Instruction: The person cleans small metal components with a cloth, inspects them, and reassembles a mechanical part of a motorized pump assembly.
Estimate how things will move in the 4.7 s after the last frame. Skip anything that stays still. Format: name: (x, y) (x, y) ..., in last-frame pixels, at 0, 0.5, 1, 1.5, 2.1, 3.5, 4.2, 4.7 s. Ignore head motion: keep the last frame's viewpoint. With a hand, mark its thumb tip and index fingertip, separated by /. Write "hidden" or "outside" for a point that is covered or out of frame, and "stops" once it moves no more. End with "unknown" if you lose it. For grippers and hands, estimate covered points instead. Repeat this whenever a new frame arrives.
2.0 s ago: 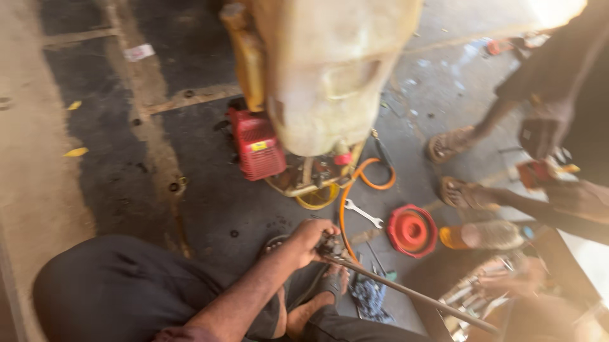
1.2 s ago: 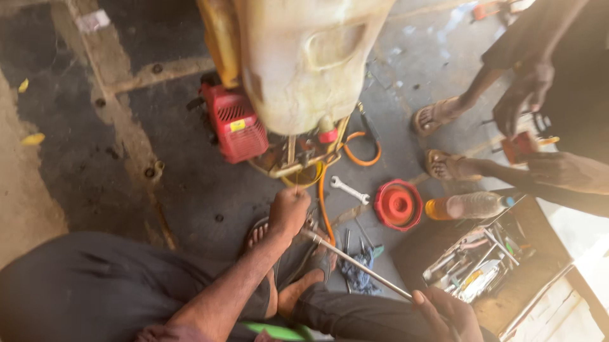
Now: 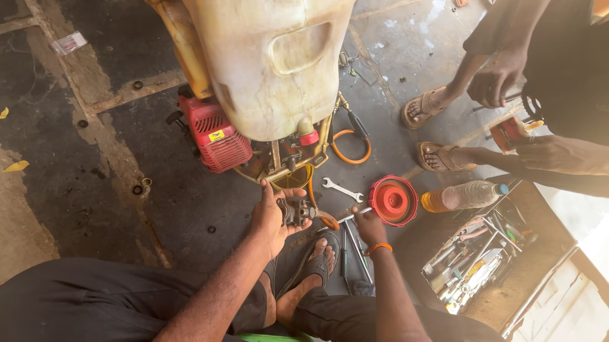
small metal pump housing: (297, 212) (308, 214) (388, 232) (399, 250) (394, 250) (374, 244) (370, 238) (370, 239)
T-handle socket wrench: (354, 239) (363, 217) stops
orange rubber hose: (314, 201) (325, 218) (329, 200) (326, 202) (324, 204) (325, 195) stops
left hand: (262, 180)/(302, 196) (280, 190)/(315, 200) (387, 224)/(400, 219) (401, 258)/(410, 245) (393, 250)/(406, 245) (375, 233)/(383, 239) (373, 230)/(380, 237) (372, 230)/(379, 235)
right hand: (353, 205)/(356, 216) (303, 242)/(312, 211) (390, 246)/(401, 222) (400, 266)/(412, 251) (397, 262)/(406, 252) (520, 156)/(552, 135) (507, 161)/(535, 142) (508, 159)/(537, 141)

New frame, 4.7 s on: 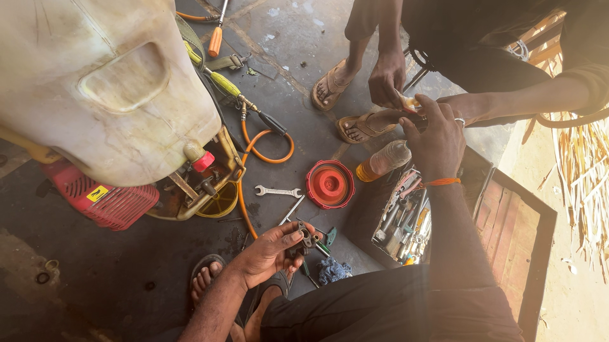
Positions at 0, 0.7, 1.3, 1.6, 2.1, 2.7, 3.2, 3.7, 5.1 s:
small metal pump housing: (302, 241) (303, 241) (302, 241) (302, 239) (309, 242) (302, 237) (324, 253) (305, 262) (289, 282)
orange rubber hose: (245, 214) (246, 214) (243, 214) (240, 216) (243, 221) (238, 222) (251, 232) (258, 227) (254, 236)
left hand: (298, 232)/(312, 233) (301, 232)/(314, 233) (298, 231)/(312, 230) (300, 232)/(315, 232) (303, 238)/(317, 233) (312, 243)/(323, 232) (337, 271)/(340, 251) (321, 280)/(326, 256) (303, 307)/(308, 279)
right hand: (401, 121)/(419, 97) (400, 122)/(418, 98) (395, 132)/(413, 105) (390, 168)/(380, 151) (321, 283)/(323, 222) (313, 287)/(317, 233) (360, 296)/(337, 256) (345, 309)/(326, 268) outside/(296, 290)

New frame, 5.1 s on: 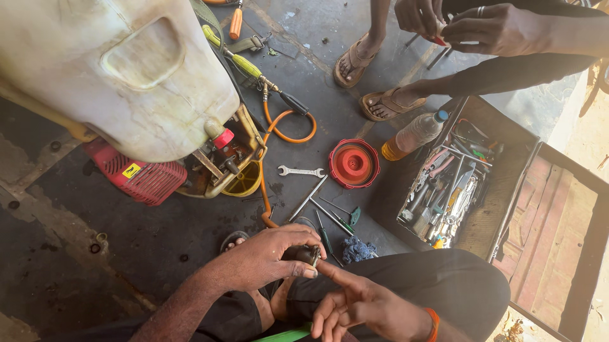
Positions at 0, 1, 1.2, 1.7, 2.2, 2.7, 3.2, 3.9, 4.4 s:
small metal pump housing: (302, 255) (301, 260) (298, 251) (300, 249) (300, 258) (279, 243) (287, 237) (294, 237) (294, 230)
orange rubber hose: (266, 211) (266, 212) (268, 209) (267, 208) (262, 211) (257, 199) stops
left hand: (315, 279)/(321, 253) (311, 280)/(318, 259) (308, 271)/(317, 254) (311, 268)/(318, 248) (308, 274)/(318, 266) (267, 244)/(289, 244) (281, 237)/(301, 237) (283, 231)/(301, 235) (301, 241)/(312, 233)
right hand: (343, 318)/(309, 263) (330, 309)/(306, 268) (339, 305)/(314, 259) (357, 282)/(319, 255) (342, 314)/(314, 269) (337, 277)/(311, 254) (306, 291)/(296, 239) (321, 274)/(313, 224) (327, 288)/(306, 244)

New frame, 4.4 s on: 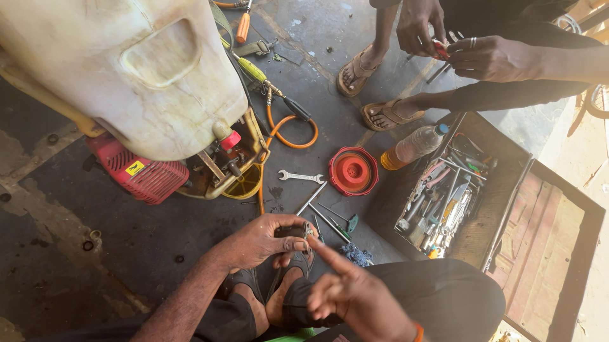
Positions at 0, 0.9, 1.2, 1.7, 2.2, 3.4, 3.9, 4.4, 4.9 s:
small metal pump housing: (299, 234) (274, 195) (266, 194) (271, 197) (259, 212) hidden hidden hidden hidden
blue cloth rag: (357, 255) (332, 248) (306, 242) (312, 247) (298, 218) (319, 219) stops
orange rubber hose: (262, 202) (276, 231) (272, 233) (275, 236) (262, 242) (273, 226) (283, 206) (288, 206) (291, 207)
left hand: (306, 245)/(316, 237) (255, 184)/(278, 183) (244, 182)/(265, 177) (251, 187)/(272, 183) (241, 195)/(263, 198) (226, 178)/(223, 187) (228, 168)/(217, 179) (241, 169)/(259, 170) (253, 175)/(263, 172)
right hand: (332, 294)/(310, 248) (324, 234)/(332, 233) (296, 239)/(307, 245) (312, 250)/(317, 240) (286, 209)/(278, 181) (265, 188)/(246, 161) (255, 157)/(253, 152) (257, 157)/(252, 153) (257, 160)/(255, 158)

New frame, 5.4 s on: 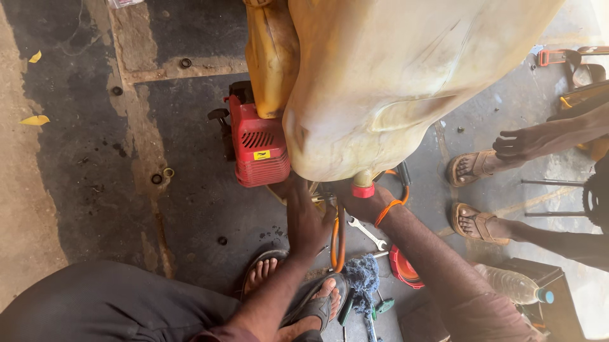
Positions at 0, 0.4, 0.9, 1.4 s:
left hand: (331, 201)/(305, 173) (336, 197)/(317, 173) (332, 190)/(312, 175) (326, 187)/(316, 178)
right hand: (342, 195)/(338, 192) (345, 193)/(333, 188) (350, 193)/(351, 191) (341, 188)/(344, 190)

